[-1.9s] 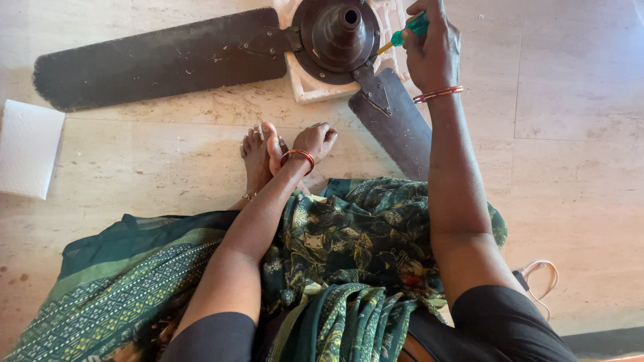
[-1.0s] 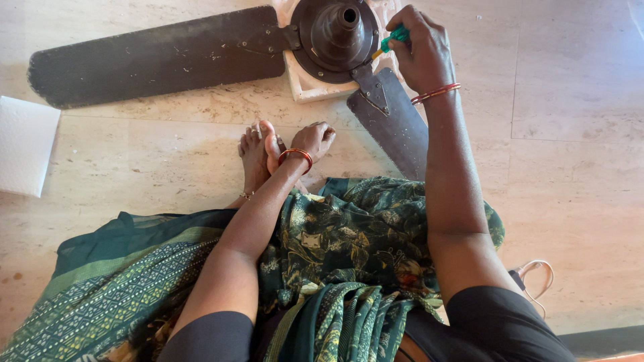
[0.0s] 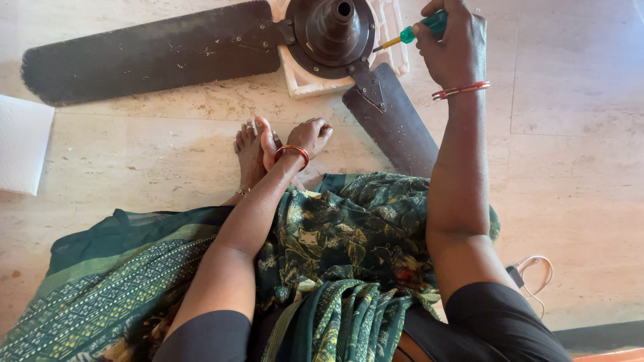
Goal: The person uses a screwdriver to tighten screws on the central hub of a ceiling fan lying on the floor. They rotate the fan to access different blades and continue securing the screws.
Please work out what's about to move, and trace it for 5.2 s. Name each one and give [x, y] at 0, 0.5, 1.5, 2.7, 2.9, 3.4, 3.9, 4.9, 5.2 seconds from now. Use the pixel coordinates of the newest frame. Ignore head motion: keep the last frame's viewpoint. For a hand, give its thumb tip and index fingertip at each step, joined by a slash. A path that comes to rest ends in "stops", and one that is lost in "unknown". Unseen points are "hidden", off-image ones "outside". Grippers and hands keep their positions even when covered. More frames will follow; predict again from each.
green-handled screwdriver: [408, 35] [413, 46] [398, 42] [400, 43] [396, 42] [396, 46] [403, 42] [398, 45] [397, 45]
left hand: [330, 129]/[327, 128] [341, 127]/[337, 131] [366, 105]/[374, 117] [366, 104]/[373, 117] [362, 107]/[369, 117] [362, 111]/[371, 121] [355, 111]/[359, 123] [364, 108]/[373, 121] [364, 109]/[373, 121]
right hand: [417, 26]/[427, 11] [418, 38]/[426, 22] [404, 43]/[411, 28] [406, 42]/[413, 27] [401, 40]/[407, 27] [400, 47]/[405, 33] [406, 42]/[415, 29] [399, 43]/[413, 29] [400, 43]/[412, 30]

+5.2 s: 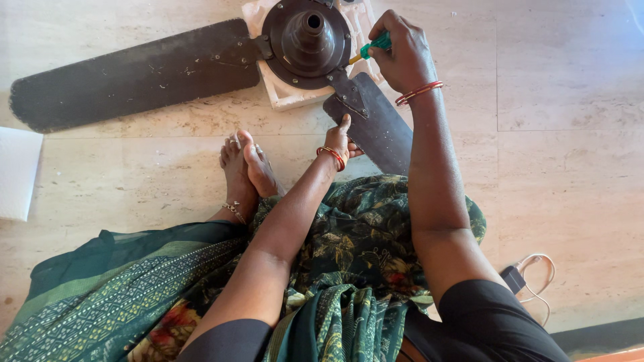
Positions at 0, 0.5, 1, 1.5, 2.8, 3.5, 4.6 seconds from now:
right hand: [368, 49]/[377, 36] [367, 50]/[376, 35] [368, 56]/[367, 43] [374, 60]/[370, 48] [371, 59]/[371, 44] [375, 63]/[369, 51] [384, 54]/[377, 44]

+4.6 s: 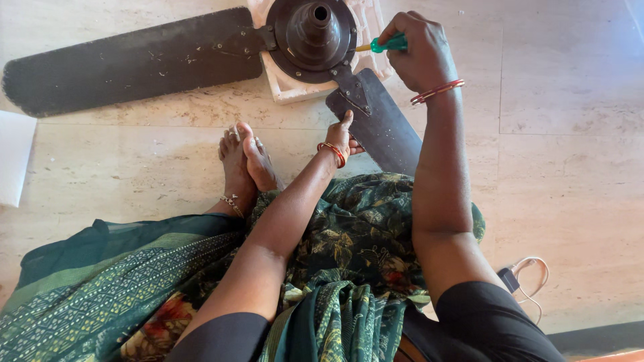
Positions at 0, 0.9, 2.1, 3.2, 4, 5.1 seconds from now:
green-handled screwdriver: [377, 45] [370, 56] [359, 57] stops
right hand: [392, 51]/[385, 40] [385, 62]/[377, 52] [360, 49]/[373, 40] stops

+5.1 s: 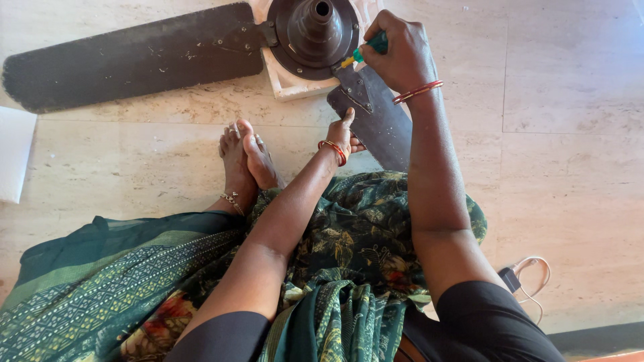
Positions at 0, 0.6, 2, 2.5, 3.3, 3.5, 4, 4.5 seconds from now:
green-handled screwdriver: [359, 55] [364, 49] [368, 53] [368, 53] [350, 86] [412, 48] [326, 109] [339, 102]
left hand: [350, 107]/[360, 121] [352, 108]/[360, 120] [349, 109]/[355, 124] [343, 112]/[341, 120] [317, 106]/[321, 103] [298, 101]/[305, 98] [306, 109]/[302, 93] [319, 104]/[319, 92]
right hand: [362, 48]/[373, 38] [367, 45]/[377, 35] [373, 48]/[382, 38] [375, 47]/[383, 36] [360, 77]/[370, 49] [442, 34]/outside [314, 119]/[308, 106] [325, 111]/[326, 101]

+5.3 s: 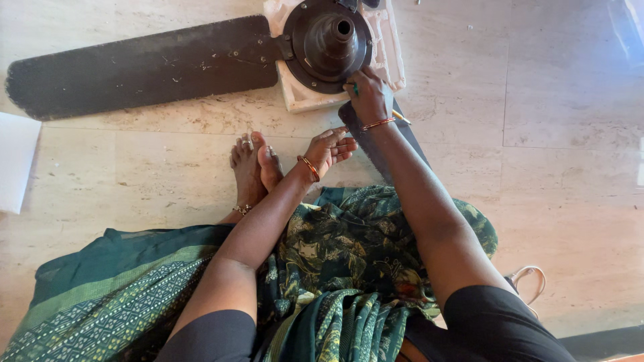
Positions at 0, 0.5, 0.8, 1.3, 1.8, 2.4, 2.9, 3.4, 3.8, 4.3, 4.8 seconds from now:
green-handled screwdriver: [374, 101] [375, 103] [361, 85] [363, 80] [381, 107] [378, 113] hidden hidden hidden [398, 89] [377, 89]
left hand: [340, 131]/[346, 129] [339, 133]/[346, 129] [341, 135]/[346, 130] [344, 124]/[346, 124] [346, 119]/[349, 124] [344, 119]/[346, 122] [344, 119]/[345, 121] [344, 119]/[344, 121] [344, 119]/[344, 120] [340, 121]/[332, 115] [368, 113]/[372, 100]
right hand: [346, 87]/[351, 82] [348, 88]/[348, 85] [346, 85]/[352, 82] [347, 84]/[353, 80] [347, 84]/[348, 81] [337, 80]/[347, 78] [338, 80]/[349, 78] [336, 83]/[350, 79] [341, 83]/[351, 79] [392, 58]/[390, 36] [369, 58]/[382, 24]

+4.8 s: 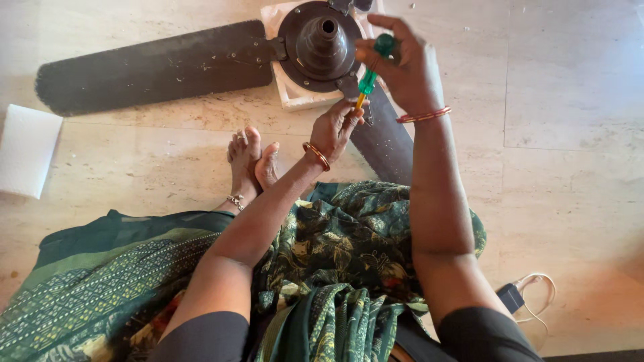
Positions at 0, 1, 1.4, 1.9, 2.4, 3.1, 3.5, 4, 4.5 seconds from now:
green-handled screwdriver: [367, 84] [389, 74] [384, 74] [377, 73] [371, 73] [362, 67] [365, 58] [363, 61] [359, 63]
left hand: [362, 109]/[367, 97] [331, 120]/[331, 110] [330, 115]/[333, 110] [330, 115]/[334, 109] [329, 115]/[334, 109] [330, 116]/[334, 110] [327, 111]/[335, 110] [320, 106]/[327, 105] [319, 102]/[327, 101]
right hand: [359, 54]/[371, 22] [404, 64]/[413, 61] [397, 64]/[405, 62] [389, 62]/[399, 60] [378, 61]/[390, 58] [364, 65]/[371, 54] [347, 47]/[373, 45] [347, 61]/[365, 51] [356, 66]/[360, 41]

